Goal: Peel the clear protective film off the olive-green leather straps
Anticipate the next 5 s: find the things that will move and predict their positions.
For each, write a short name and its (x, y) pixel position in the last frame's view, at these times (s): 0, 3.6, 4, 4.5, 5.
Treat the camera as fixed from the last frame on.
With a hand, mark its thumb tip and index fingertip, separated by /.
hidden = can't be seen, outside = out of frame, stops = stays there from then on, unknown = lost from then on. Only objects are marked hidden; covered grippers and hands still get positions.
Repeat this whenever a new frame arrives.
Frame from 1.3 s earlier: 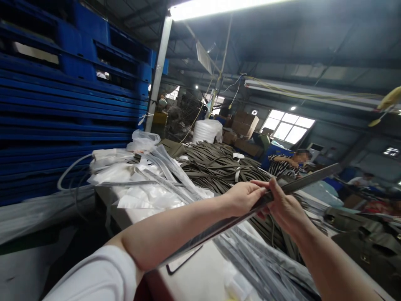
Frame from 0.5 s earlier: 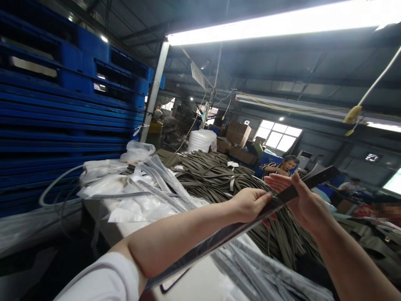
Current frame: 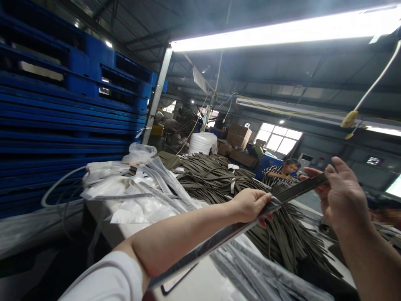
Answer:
left hand: (277, 194)/(273, 211) (136, 285)/(142, 270) outside/(110, 296) outside/(107, 298) outside/(110, 300)

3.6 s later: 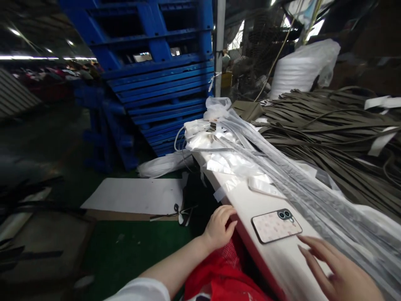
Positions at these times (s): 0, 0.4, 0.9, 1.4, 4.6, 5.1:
clear plastic film sleeve: hidden hidden (230, 183) (233, 188) (200, 236) (200, 227)
left hand: (234, 223)/(237, 215) (213, 227)/(217, 221) (211, 221)/(215, 219) (213, 222)/(217, 222) unknown

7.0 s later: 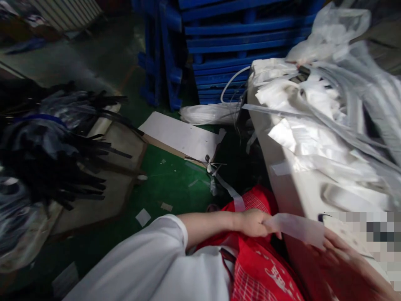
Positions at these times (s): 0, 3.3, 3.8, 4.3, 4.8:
clear plastic film sleeve: (291, 226) (251, 191) (333, 280) (311, 265) (344, 276)
clear plastic film scrap: hidden (208, 107) (260, 229) hidden hidden
left hand: (274, 235)/(278, 241) (214, 140)/(223, 125) outside (282, 262)/(286, 266) (339, 294)/(330, 288)
right hand: (323, 247)/(308, 226) (267, 199)/(268, 199) outside/(322, 296) (354, 271)/(335, 262) (359, 285)/(343, 273)

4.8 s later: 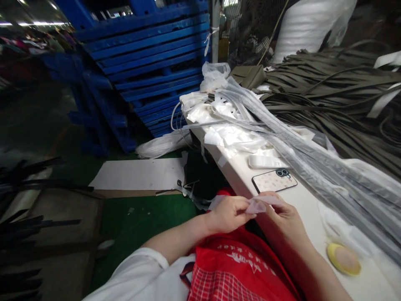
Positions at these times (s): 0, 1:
clear plastic film sleeve: (256, 205) (270, 183)
left hand: (256, 218)/(257, 220) (271, 197)/(268, 204)
right hand: (259, 203)/(254, 203) (277, 196)/(278, 191)

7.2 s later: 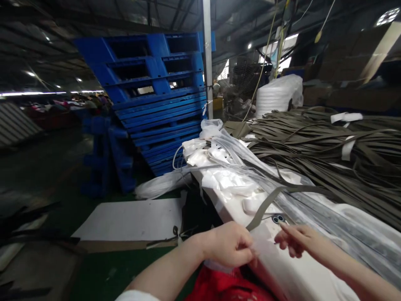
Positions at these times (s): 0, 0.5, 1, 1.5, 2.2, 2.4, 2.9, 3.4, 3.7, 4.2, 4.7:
clear plastic film sleeve: (258, 247) (252, 246) (233, 232) (232, 227) (222, 236) (231, 234) (234, 237) (238, 241) (247, 247) (248, 253) (249, 258)
olive-green leather strap: (301, 189) (296, 186) (287, 185) (281, 184) (286, 191) (284, 188) (281, 186) (284, 186) (279, 184) (283, 185) (285, 184)
left hand: (253, 258)/(253, 270) (252, 267)/(245, 276) (235, 247)/(236, 258) (233, 235)/(238, 255) (223, 241)/(228, 264) (230, 244)/(234, 265) (225, 247)/(227, 254) (230, 252)/(239, 260) (244, 259)/(249, 273) (244, 267)/(249, 275) unknown
right hand: (279, 222)/(279, 248) (263, 173)/(254, 176) (255, 167)/(253, 167) (239, 222)/(236, 238) (266, 207)/(261, 211) (256, 215)/(251, 220) (278, 210)/(268, 210) (271, 214)/(263, 216) (251, 227)/(245, 231) (286, 226)/(279, 225) (257, 243)/(250, 242)

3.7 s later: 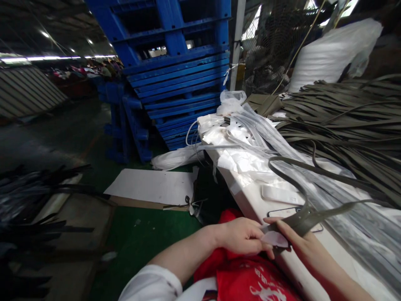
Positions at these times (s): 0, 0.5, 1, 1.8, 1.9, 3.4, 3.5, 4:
clear plastic film sleeve: (272, 237) (270, 242) (271, 246) (272, 253) (276, 252) (284, 238) (289, 236) (248, 225)
olive-green leather strap: (332, 177) (338, 179) (341, 179) (341, 181) (340, 181) (365, 182) (371, 184) (358, 224)
right hand: (281, 219)/(268, 220) (335, 230)/(318, 224) (286, 237)/(275, 232) (292, 234)/(296, 246) (290, 231)/(297, 247) (322, 210)/(323, 224) (315, 210)/(316, 223) (338, 211)/(330, 215)

